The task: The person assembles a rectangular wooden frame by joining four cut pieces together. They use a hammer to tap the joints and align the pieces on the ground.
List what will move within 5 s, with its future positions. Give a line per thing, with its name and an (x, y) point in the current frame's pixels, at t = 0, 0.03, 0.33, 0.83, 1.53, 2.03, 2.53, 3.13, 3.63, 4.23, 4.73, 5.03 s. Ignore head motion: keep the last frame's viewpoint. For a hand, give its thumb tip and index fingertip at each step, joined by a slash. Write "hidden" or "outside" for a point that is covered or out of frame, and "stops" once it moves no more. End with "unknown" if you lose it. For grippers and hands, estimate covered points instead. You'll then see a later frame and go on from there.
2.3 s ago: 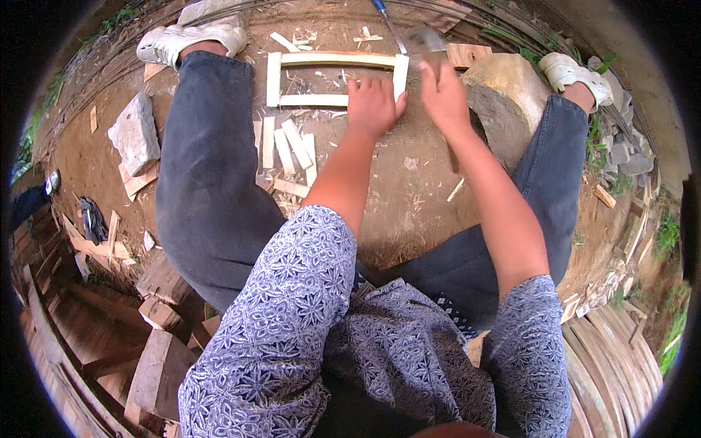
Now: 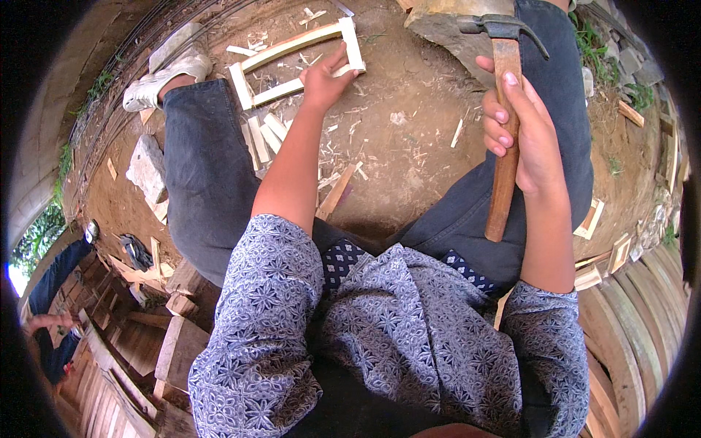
claw hammer with wooden handle: (507, 115) (507, 115) (505, 115) (503, 114) (497, 112) (479, 110) (468, 112) (458, 116) (454, 119) (452, 118) (451, 127) (441, 127)
left hand: (358, 72)/(344, 44) (358, 72)/(345, 44) (360, 73)/(346, 44) (361, 75)/(350, 53) (363, 77)/(355, 57) (367, 76)/(358, 57) (371, 77)/(357, 56) (375, 79)/(362, 47) (365, 79)/(373, 48) (367, 77)/(372, 50) (363, 82)/(363, 37) (355, 73)/(345, 51)

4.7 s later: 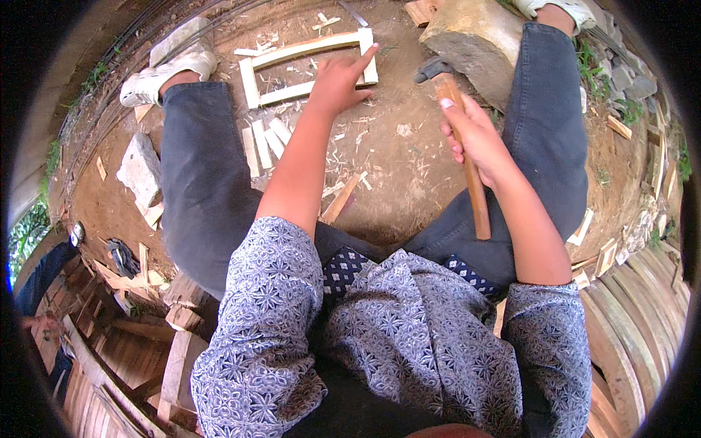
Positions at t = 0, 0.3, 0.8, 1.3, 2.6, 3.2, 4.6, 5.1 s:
rectangular pale wooden frame: (309, 68) (309, 68) (309, 68) (309, 68) (309, 68) (309, 68) (309, 68) (294, 67)
claw hammer with wooden handle: (462, 140) (454, 145) (625, 255) (567, 206) (566, 202) (622, 212) (428, 70) (418, 86)
left hand: (370, 92)/(376, 47) (366, 81)/(357, 59) (297, 89)/(294, 82) (303, 118)/(299, 107) (313, 119)/(308, 109) (478, 148)/(473, 127) (391, 76)/(394, 71) (334, 38)/(329, 37)
right hand: (441, 102)/(436, 98) (417, 107)/(430, 82) (616, 217)/(611, 218) (552, 207)/(561, 210) (557, 211)/(565, 207) (598, 193)/(601, 185) (397, 65)/(407, 68) (390, 74)/(403, 83)

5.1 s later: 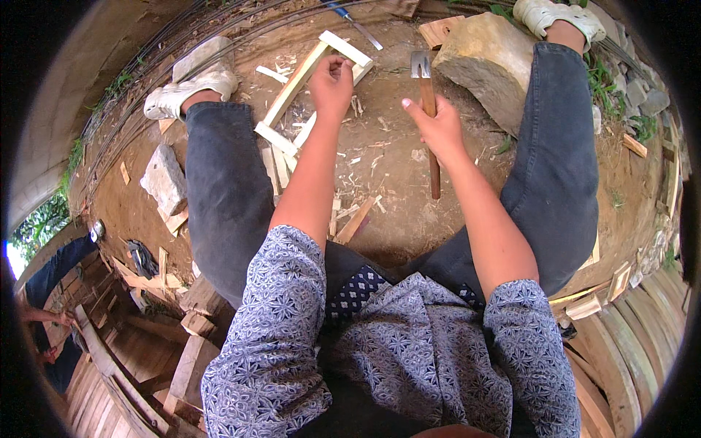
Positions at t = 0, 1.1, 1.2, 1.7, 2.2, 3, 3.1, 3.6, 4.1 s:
rectangular pale wooden frame: (312, 92) (331, 113) (332, 113) (339, 114) stops
claw hammer with wooden handle: (429, 115) (437, 140) (435, 139) (432, 125) stops
small metal nail: hidden (352, 121) (345, 118) (343, 111) (341, 104) (348, 105) stops
left hand: (350, 63)/(345, 63) (356, 113)/(351, 109) (348, 114)/(343, 110) (351, 119)/(346, 119) (351, 119)/(344, 117) (348, 111)/(341, 107) (346, 107)/(340, 100) (346, 109)/(340, 102) (351, 111)/(344, 105)
right hand: (404, 102)/(417, 110) (422, 124)/(432, 126) (423, 120)/(437, 114) (380, 124)/(394, 110) (384, 127)/(396, 107) (382, 136)/(400, 108) (381, 137)/(398, 109) (386, 136)/(396, 110) (387, 135)/(396, 109)

